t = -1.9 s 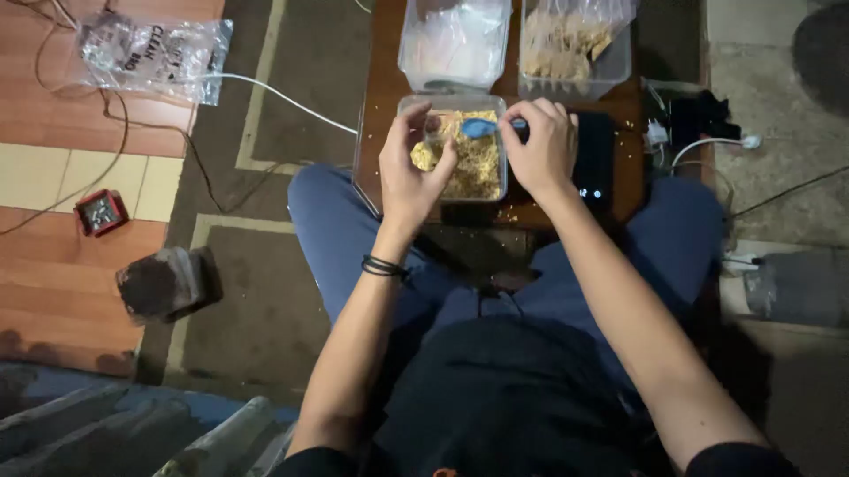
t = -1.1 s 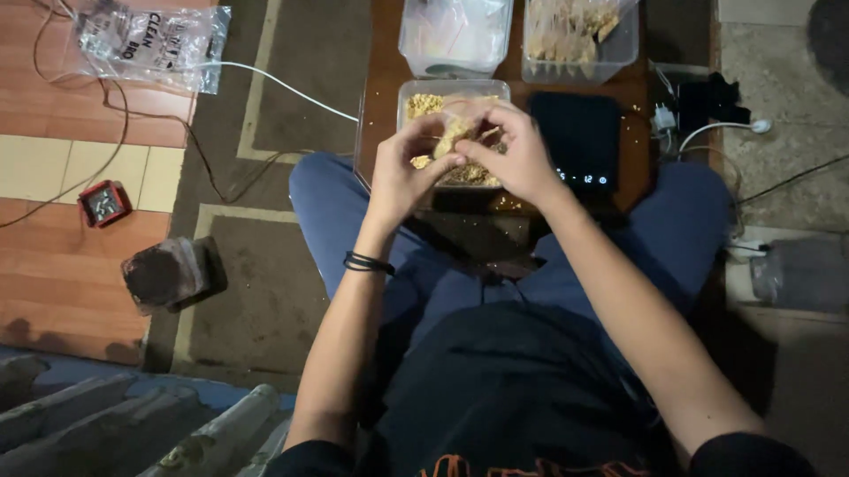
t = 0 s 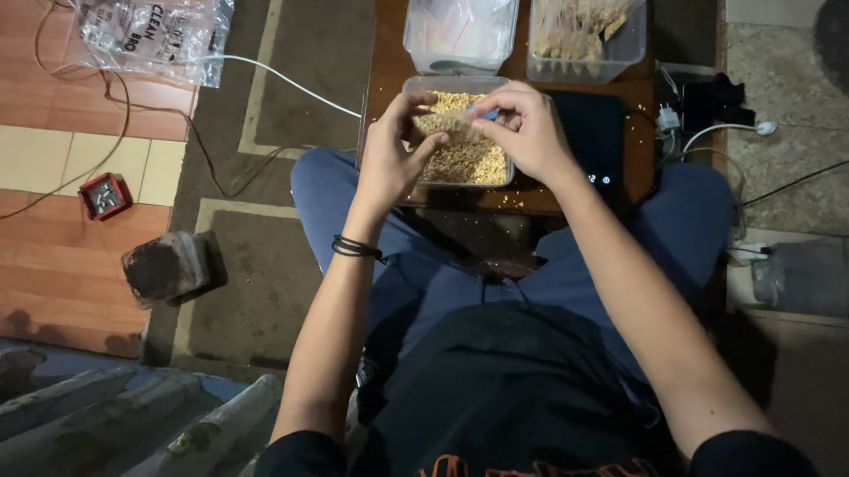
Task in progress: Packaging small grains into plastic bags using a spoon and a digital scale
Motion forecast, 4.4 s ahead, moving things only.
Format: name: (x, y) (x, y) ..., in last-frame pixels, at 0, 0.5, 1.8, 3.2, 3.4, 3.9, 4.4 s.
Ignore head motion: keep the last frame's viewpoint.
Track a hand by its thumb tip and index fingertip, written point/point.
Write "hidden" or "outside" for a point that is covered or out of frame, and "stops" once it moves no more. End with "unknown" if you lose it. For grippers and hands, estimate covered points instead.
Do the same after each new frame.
small clear zip bag: (447, 125) (448, 127) (446, 128) (478, 144) (490, 144) (519, 125) (562, 103)
left hand: (448, 137)/(433, 104) (452, 136)/(439, 104) (452, 136)/(440, 104) (503, 163)/(491, 124) (518, 170)/(505, 121) (548, 154)/(523, 88) (536, 79)/(548, 83)
right hand: (474, 122)/(469, 117) (474, 128)/(472, 123) (477, 129)/(465, 106) (485, 110)/(476, 104) (503, 107)/(493, 104) (542, 93)/(536, 91) (587, 82)/(582, 83)

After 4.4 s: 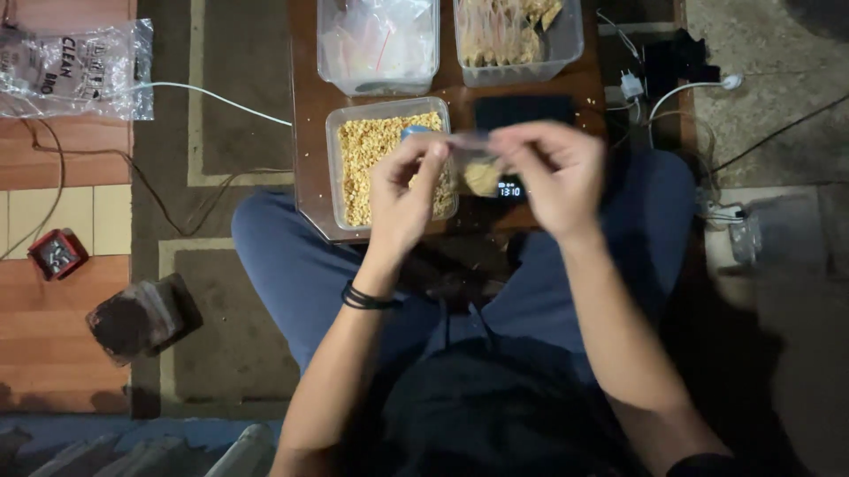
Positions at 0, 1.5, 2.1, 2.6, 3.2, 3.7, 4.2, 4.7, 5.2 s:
small clear zip bag: (478, 164) (546, 25) hidden hidden hidden hidden hidden hidden hidden
small clear zip bag: hidden hidden hidden hidden (461, 210) (478, 239) (480, 207) (477, 214) (433, 219)
left hand: (444, 144)/(458, 146) (527, 28)/outside (409, 33)/outside (425, 73)/(427, 82) (456, 226)/(448, 178) (473, 244)/(467, 234) (442, 224)/(444, 224) (459, 239)/(418, 168) (455, 227)/(439, 194)
right hand: (502, 137)/(497, 139) (558, 41)/(558, 46) (611, 51)/(608, 62) (584, 100)/(586, 55) (465, 202)/(456, 168) (472, 244)/(490, 232) (516, 190)/(515, 210) (508, 197)/(503, 204) (494, 206)/(491, 207)

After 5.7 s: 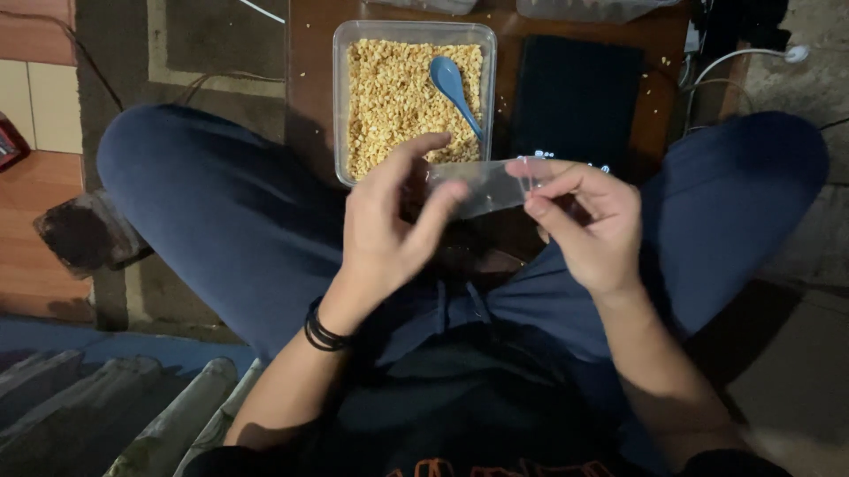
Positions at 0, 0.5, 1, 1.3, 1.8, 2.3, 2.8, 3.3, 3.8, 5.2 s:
blue plastic spoon: (452, 87) (452, 87) (452, 87) (448, 88) (442, 89) (408, 50) (450, 63) (441, 103) (465, 104) (454, 88)
small clear zip bag: (480, 187) (489, 198) (445, 176) (328, 153) (301, 155) (290, 162) (288, 156) (297, 151) (304, 152) (312, 41)
left hand: (464, 186)/(446, 143) (510, 232)/(496, 167) (463, 201)/(444, 147) (359, 145)/(323, 125) (333, 150)/(290, 123) (321, 156)/(283, 130) (316, 151)/(274, 126) (324, 152)/(284, 126) (329, 153)/(293, 128) (350, 42)/(299, 9)
right hand: (528, 198)/(536, 204) (485, 222)/(499, 210) (516, 168)/(512, 157) (443, 121)/(470, 101) (460, 94)/(468, 92) (417, 69)/(418, 48) (462, 71)/(466, 72) (455, 108)/(447, 99) (469, 92)/(463, 81) (459, 73)/(466, 64)

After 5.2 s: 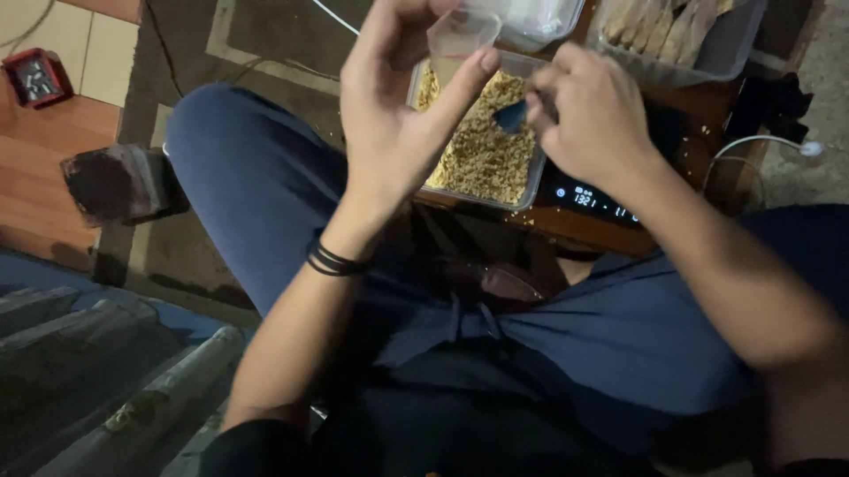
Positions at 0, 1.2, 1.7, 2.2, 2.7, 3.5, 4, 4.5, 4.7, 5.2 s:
blue plastic spoon: (515, 115) (534, 105) (549, 102) (554, 81) (523, 108) (520, 94) (509, 129) (555, 79) (506, 100) (510, 117)
small clear zip bag: (459, 48) (456, 113) (462, 118) (480, 128) (462, 113) (470, 129) (464, 118) (468, 126) (467, 130) (459, 116)
left hand: (492, 55)/(457, 19) (489, 116)/(461, 95) (494, 126)/(471, 94) (513, 135)/(490, 98) (488, 118)/(465, 93) (506, 139)/(481, 99) (492, 124)/(467, 96) (492, 139)/(474, 103) (497, 139)/(476, 102) (483, 122)/(462, 95)
right hand: (531, 102)/(538, 95) (557, 80)/(564, 80) (570, 77)/(570, 90) (592, 65)/(598, 62) (539, 94)/(542, 94) (551, 81)/(563, 79) (524, 112)/(524, 114) (588, 58)/(580, 69) (529, 88)/(538, 84) (523, 104)/(522, 106)

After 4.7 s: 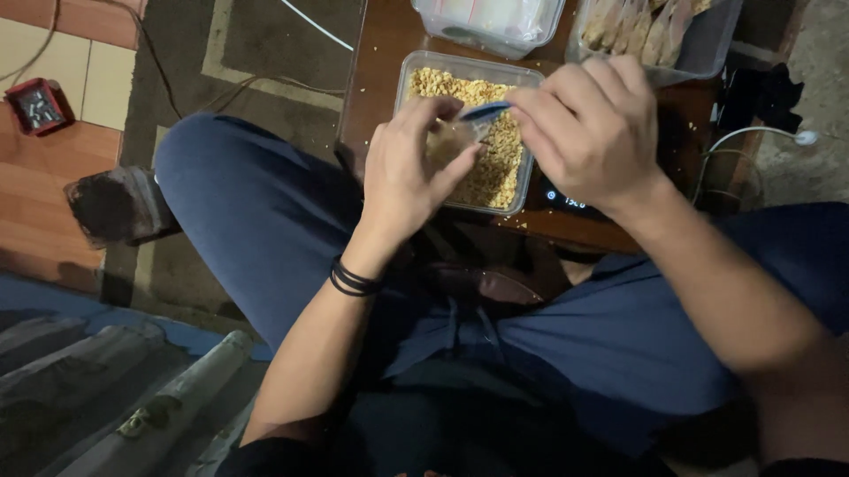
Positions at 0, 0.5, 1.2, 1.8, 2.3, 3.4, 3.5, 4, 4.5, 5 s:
blue plastic spoon: (488, 110) (498, 125) (506, 103) (493, 107) (529, 86) (505, 124) (517, 112) (499, 103) (509, 145) (532, 104)
left hand: (482, 148)/(460, 113) (467, 132)/(445, 108) (483, 145)/(460, 109) (466, 132)/(448, 102) (473, 142)/(454, 109) (469, 135)/(451, 104) (472, 138)/(450, 105) (482, 144)/(459, 108) (473, 142)/(457, 110) (476, 151)/(466, 113)
right hand: (510, 98)/(519, 94) (509, 112)/(509, 114) (534, 86)/(537, 90) (507, 97)/(508, 93) (556, 66)/(554, 82) (519, 108)/(520, 112) (539, 90)/(534, 102) (528, 88)/(540, 92) (517, 130)/(517, 118) (554, 78)/(556, 86)

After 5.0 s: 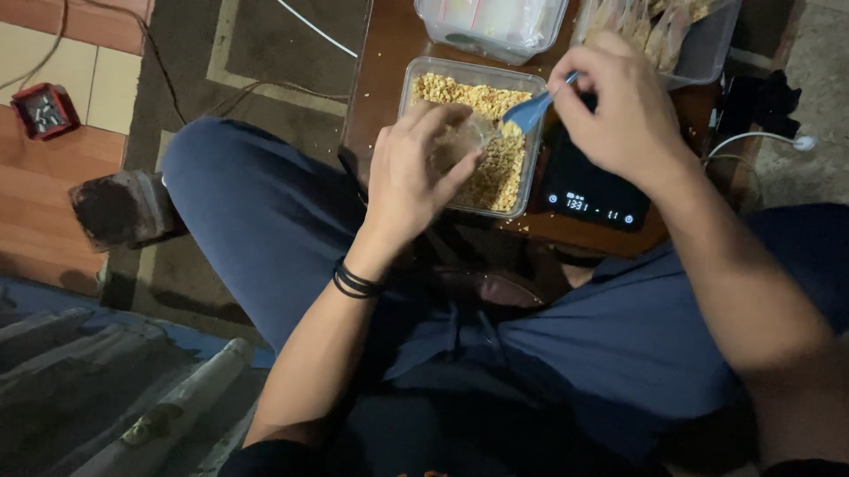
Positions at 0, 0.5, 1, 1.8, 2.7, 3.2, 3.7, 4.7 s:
blue plastic spoon: (533, 109) (517, 93) (496, 154) (517, 93) (518, 107) (520, 93) (494, 141) (512, 107)
small clear zip bag: (459, 142) (451, 134) (449, 135) (450, 135) (448, 136) stops
left hand: (479, 154)/(469, 117) (478, 141)/(456, 112) (471, 140)/(456, 111) (475, 140)/(458, 107) (472, 142)/(455, 108) (463, 137)/(455, 109) (469, 137)/(452, 105) (456, 134)/(449, 107)
right hand: (555, 83)/(557, 91) (541, 70)/(554, 74) (510, 134)/(509, 139) (543, 71)/(552, 75) (542, 87)/(541, 96) (543, 74)/(550, 80) (508, 123)/(510, 128) (530, 86)/(538, 91)

